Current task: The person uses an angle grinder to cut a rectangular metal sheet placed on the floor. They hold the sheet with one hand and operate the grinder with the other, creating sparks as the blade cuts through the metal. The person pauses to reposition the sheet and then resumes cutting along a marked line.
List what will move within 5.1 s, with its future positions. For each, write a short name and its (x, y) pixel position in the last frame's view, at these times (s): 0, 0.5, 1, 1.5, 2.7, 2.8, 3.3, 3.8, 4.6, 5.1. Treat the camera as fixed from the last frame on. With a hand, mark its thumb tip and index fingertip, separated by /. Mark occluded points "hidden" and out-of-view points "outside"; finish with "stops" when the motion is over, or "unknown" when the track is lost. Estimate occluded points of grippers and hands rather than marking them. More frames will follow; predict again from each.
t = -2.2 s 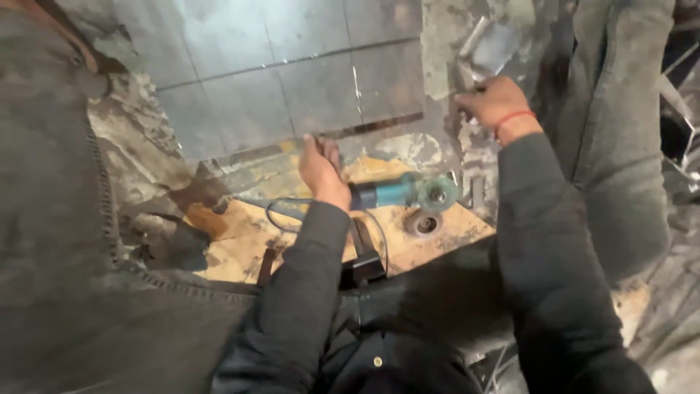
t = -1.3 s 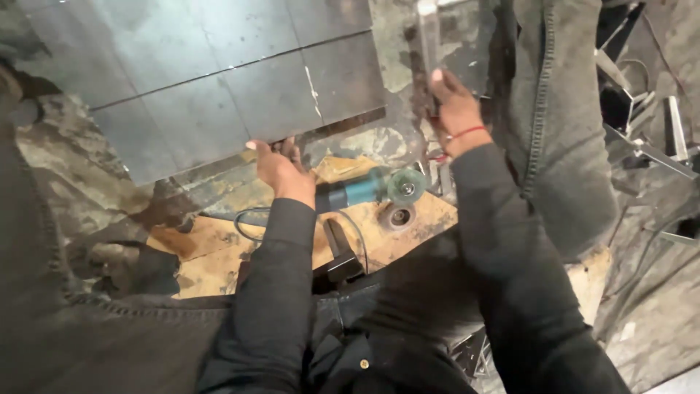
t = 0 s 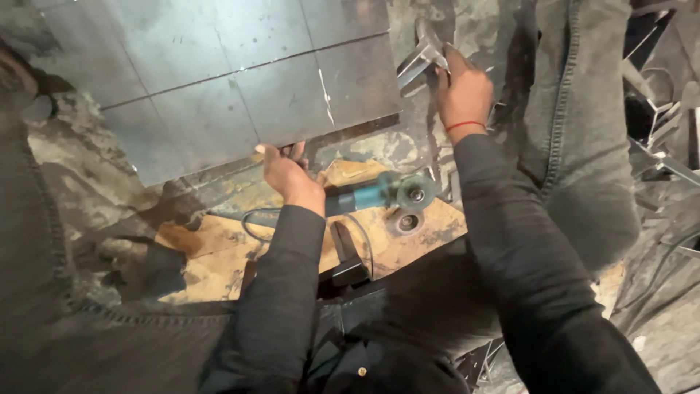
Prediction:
gray metal sheet with grid lines: (230, 74) (229, 71) (235, 71) (237, 76) (249, 89) (250, 90) (249, 95) (254, 90) (258, 81) (279, 80)
L-shaped metal bracket: (424, 57) (417, 69) (424, 65) (405, 76) (411, 64) (412, 61) (414, 60) (414, 58) (411, 77) (423, 72)
left hand: (262, 145)/(282, 137) (259, 144)/(278, 134) (260, 140)/(284, 141) (258, 148)/(278, 136) (270, 137)/(289, 140) (272, 139)/(291, 141) (273, 144)/(295, 149) (278, 140)/(297, 144) (271, 138)/(280, 143) (272, 162)/(279, 167)
right hand: (437, 69)/(442, 45) (429, 84)/(432, 62) (422, 87)/(435, 85) (411, 95)/(414, 75) (410, 78)/(417, 62) (408, 75)/(415, 59) (406, 68)/(415, 58) (399, 75)/(425, 45) (417, 105)/(436, 88) (443, 93)/(462, 84)

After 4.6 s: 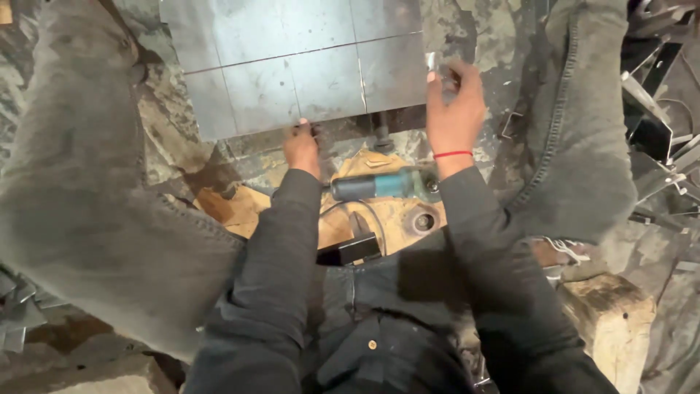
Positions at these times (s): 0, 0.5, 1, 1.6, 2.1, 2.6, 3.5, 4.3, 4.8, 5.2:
gray metal sheet with grid lines: (301, 60) (318, 62) stops
teal angle grinder: (389, 186) (389, 186) (389, 186) (389, 186) (391, 175) (394, 175) (424, 119) (400, 116) (393, 116) (388, 114)
left hand: (303, 119)/(309, 126) (301, 136)/(306, 143) (336, 140)/(332, 149) (361, 136)/(356, 141) (406, 196)/(397, 161) (389, 173)/(391, 158) (429, 151)/(413, 124) (386, 135)/(386, 140) (385, 130)/(379, 143) (376, 131)/(376, 145)
right hand: (433, 76)/(452, 64) (458, 77)/(476, 73) (461, 69)/(478, 63) (451, 72)/(467, 63) (465, 64)/(477, 59) (476, 71)/(488, 61) (436, 123)/(426, 120) (398, 106)/(392, 121) (393, 103)/(381, 118) (393, 105)/(387, 124)

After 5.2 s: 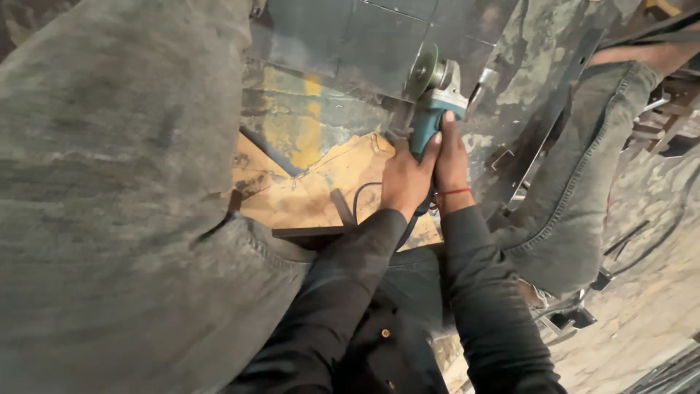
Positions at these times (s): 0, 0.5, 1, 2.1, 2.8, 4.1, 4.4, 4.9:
left hand: (438, 137)/(414, 146) (436, 139)/(410, 149) (432, 142)/(410, 149) (413, 149)/(399, 148) (410, 151)/(407, 142) (416, 135)/(401, 149) (413, 137)/(398, 155) (419, 134)/(410, 150)
right hand: (452, 118)/(427, 129) (448, 117)/(427, 126) (448, 119)/(426, 124) (436, 121)/(432, 119) (442, 115)/(427, 125) stops

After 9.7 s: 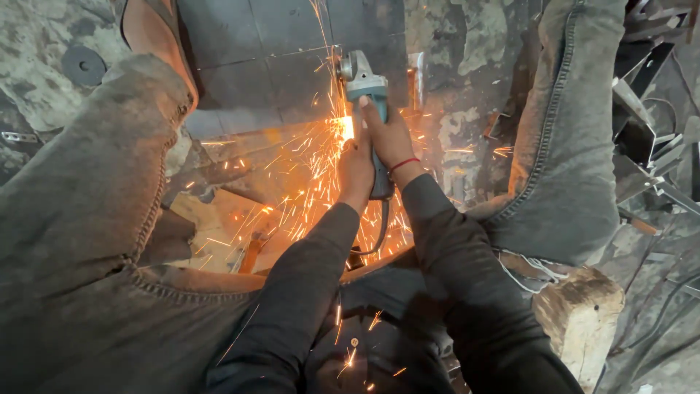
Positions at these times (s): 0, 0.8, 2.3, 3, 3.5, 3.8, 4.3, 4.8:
teal angle grinder: (369, 118) (367, 119) (366, 115) (365, 115) (363, 112) (367, 117) (406, 111) (400, 121)
left hand: (364, 131)/(369, 151) (362, 133)/(367, 147) (361, 132)/(367, 146) (357, 128)/(367, 145) (357, 124)/(369, 144) (368, 141)/(364, 129) (415, 138)/(389, 143) (408, 146)/(389, 148)
right hand: (363, 101)/(371, 106) (361, 103)/(371, 110) (361, 103)/(369, 102) (359, 100)/(367, 105) (359, 97)/(369, 98) (362, 104)/(368, 111) (424, 102)/(404, 112) (422, 108)/(396, 119)

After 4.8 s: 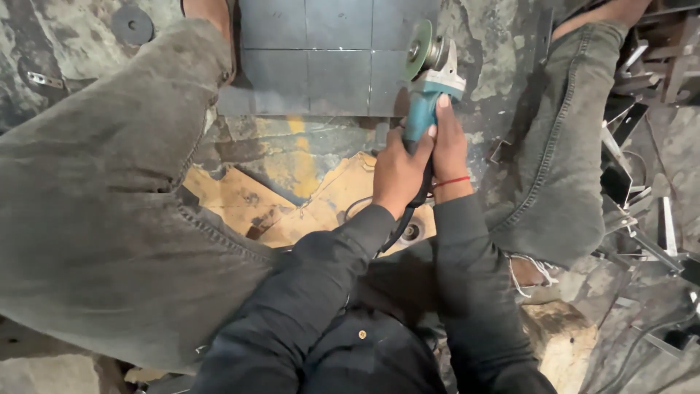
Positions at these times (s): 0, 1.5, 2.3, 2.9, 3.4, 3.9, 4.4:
teal angle grinder: (424, 109) (372, 150) (377, 98) (389, 122) (400, 173) stops
left hand: (430, 131)/(408, 134) (358, 164)/(343, 165) (390, 164)/(368, 137) (378, 179)/(359, 156) (361, 200)/(364, 180) (379, 204)/(388, 182) (382, 193)/(385, 184)
right hand: (447, 100)/(419, 110) (345, 145)/(354, 128) (379, 126)/(387, 116) (374, 176)/(389, 167) (342, 208)/(349, 193) (333, 197)/(340, 178) (342, 184)/(347, 168)

